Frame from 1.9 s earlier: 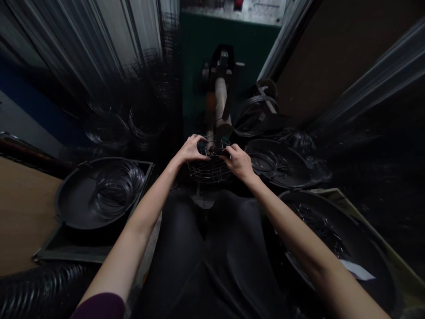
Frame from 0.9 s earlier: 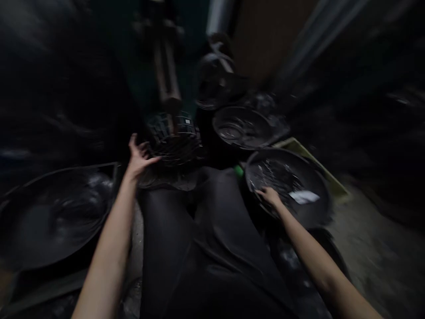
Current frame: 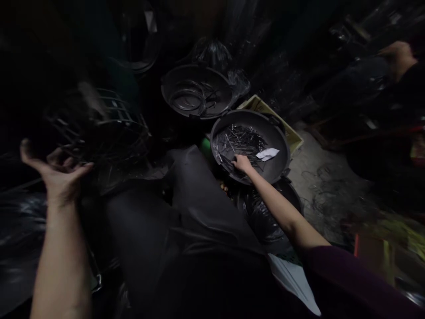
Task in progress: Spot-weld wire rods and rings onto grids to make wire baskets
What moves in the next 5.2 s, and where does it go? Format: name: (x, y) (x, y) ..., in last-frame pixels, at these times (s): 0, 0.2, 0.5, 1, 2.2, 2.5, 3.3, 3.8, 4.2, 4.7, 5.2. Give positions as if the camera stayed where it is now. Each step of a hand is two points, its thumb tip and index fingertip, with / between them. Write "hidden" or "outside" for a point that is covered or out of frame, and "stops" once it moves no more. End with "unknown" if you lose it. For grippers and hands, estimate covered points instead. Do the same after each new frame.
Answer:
round wire basket: (100, 128) (112, 158) (119, 164) (115, 160) (108, 154) (109, 148) (104, 138) (86, 166) (104, 155) (108, 152) (105, 149)
left hand: (101, 169)/(35, 144) (96, 189)/(28, 165) (123, 183)/(102, 157) (114, 178)/(92, 153) (108, 164)/(86, 139) (104, 156)/(78, 130) (93, 171)/(49, 146) (89, 177)/(46, 145) (102, 171)/(80, 143) (103, 167)/(82, 136) (100, 157)/(77, 129)
right hand: (232, 160)/(234, 161) (232, 157)/(233, 158) (165, 180)/(166, 176) (127, 168)/(118, 164) (116, 154)/(112, 149) (115, 140)/(120, 138) (177, 165)/(185, 175) (97, 177)/(106, 173) (113, 164)/(105, 158) (115, 156)/(110, 153) (114, 141)/(114, 138)

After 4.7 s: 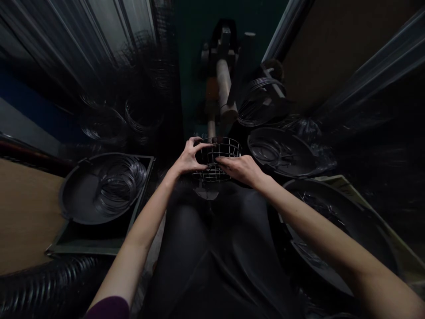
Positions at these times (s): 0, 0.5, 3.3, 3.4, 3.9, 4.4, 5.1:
left hand: (208, 167)/(212, 146) (209, 161)/(209, 140) (201, 171)/(185, 140) (203, 173)/(190, 142) (208, 176)/(217, 156) (206, 177)/(212, 155) (207, 168)/(210, 147)
right hand: (221, 164)/(216, 161) (226, 156)/(224, 154) (306, 221)/(302, 220) (291, 211)/(290, 210) (225, 171)/(223, 171) (221, 173)/(216, 167) (221, 164)/(216, 157)

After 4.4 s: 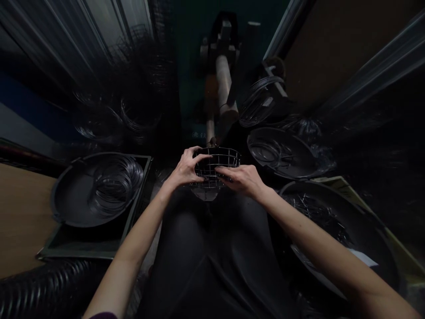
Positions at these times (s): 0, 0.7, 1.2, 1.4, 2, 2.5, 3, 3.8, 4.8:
round wire basket: (216, 168) (213, 165) (213, 158) (212, 155) (210, 151) (209, 161) (216, 165) (213, 160) (209, 151)
left hand: (204, 179)/(211, 157) (205, 171)/(209, 148) (205, 161)/(208, 138) (206, 153)/(208, 132) (194, 162)/(179, 138) (203, 170)/(204, 148) (208, 172)/(212, 152) (207, 163)/(208, 142) (190, 134)/(192, 133)
right hand: (220, 176)/(214, 169) (219, 166)/(214, 158) (223, 154)/(224, 153) (222, 146)/(224, 146) (250, 213)/(250, 217) (214, 165)/(215, 167) (222, 172)/(215, 164) (224, 159)/(224, 158) unknown

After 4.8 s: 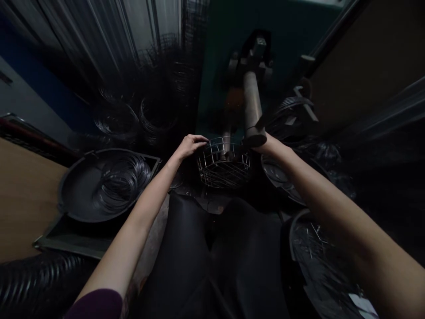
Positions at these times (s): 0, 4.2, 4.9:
left hand: (207, 143)/(209, 142) (128, 267)/(127, 269) (200, 215)/(199, 202)

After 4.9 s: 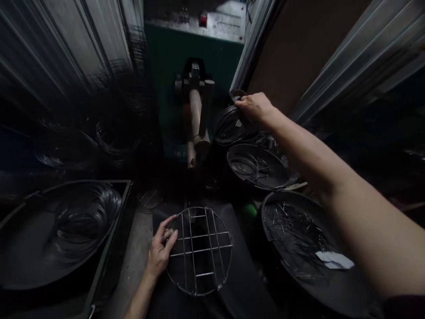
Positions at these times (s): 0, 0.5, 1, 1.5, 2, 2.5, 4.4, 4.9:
round wire grid with bent legs: (199, 251) (202, 273) (204, 260) (202, 257) (202, 250) (200, 252) (205, 246) (205, 246)
thin wire ring: hidden (225, 229) (204, 246) (202, 251) (202, 245) (200, 249) (205, 246) (205, 246)
left hand: (175, 232)/(173, 218) (184, 219)/(190, 200) (166, 234)/(169, 221) (182, 245)/(169, 230) (184, 245)/(174, 222) (183, 241)/(171, 221) (102, 228)/(98, 229) (82, 229)/(77, 229)
right hand: (240, 110)/(239, 110) (223, 179)/(211, 175) (215, 212)/(206, 206) (215, 222)/(207, 211) (227, 238)/(222, 216) (224, 236)/(219, 217) unknown

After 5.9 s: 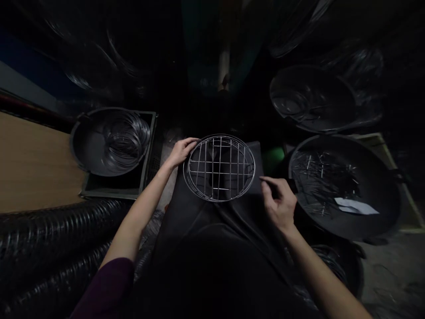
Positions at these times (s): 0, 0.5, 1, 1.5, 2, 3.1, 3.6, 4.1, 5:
round wire grid with bent legs: (220, 168) (221, 168) (222, 165) (226, 165) (222, 168) (224, 163) (222, 164) (225, 156) (230, 141)
thin wire ring: (220, 168) (221, 168) (222, 165) (225, 165) (222, 168) (224, 163) (222, 164) (225, 155) (231, 139)
thin wire ring: (219, 167) (221, 168) (221, 165) (224, 166) (222, 168) (224, 163) (216, 164) (221, 156) (230, 141)
left hand: (198, 142)/(201, 142) (201, 147)/(205, 142) (201, 148)/(204, 142) (202, 150)/(204, 144) (202, 148)/(202, 140) (204, 146)/(205, 140) (218, 141)/(219, 131) unknown
right hand: (262, 184)/(256, 178) (250, 176)/(250, 166) (248, 179)/(247, 172) (226, 199)/(249, 180) (254, 177)/(254, 167) (223, 197)/(248, 181) (321, 174)/(319, 174) (312, 163)/(315, 161) (247, 157)/(244, 156)

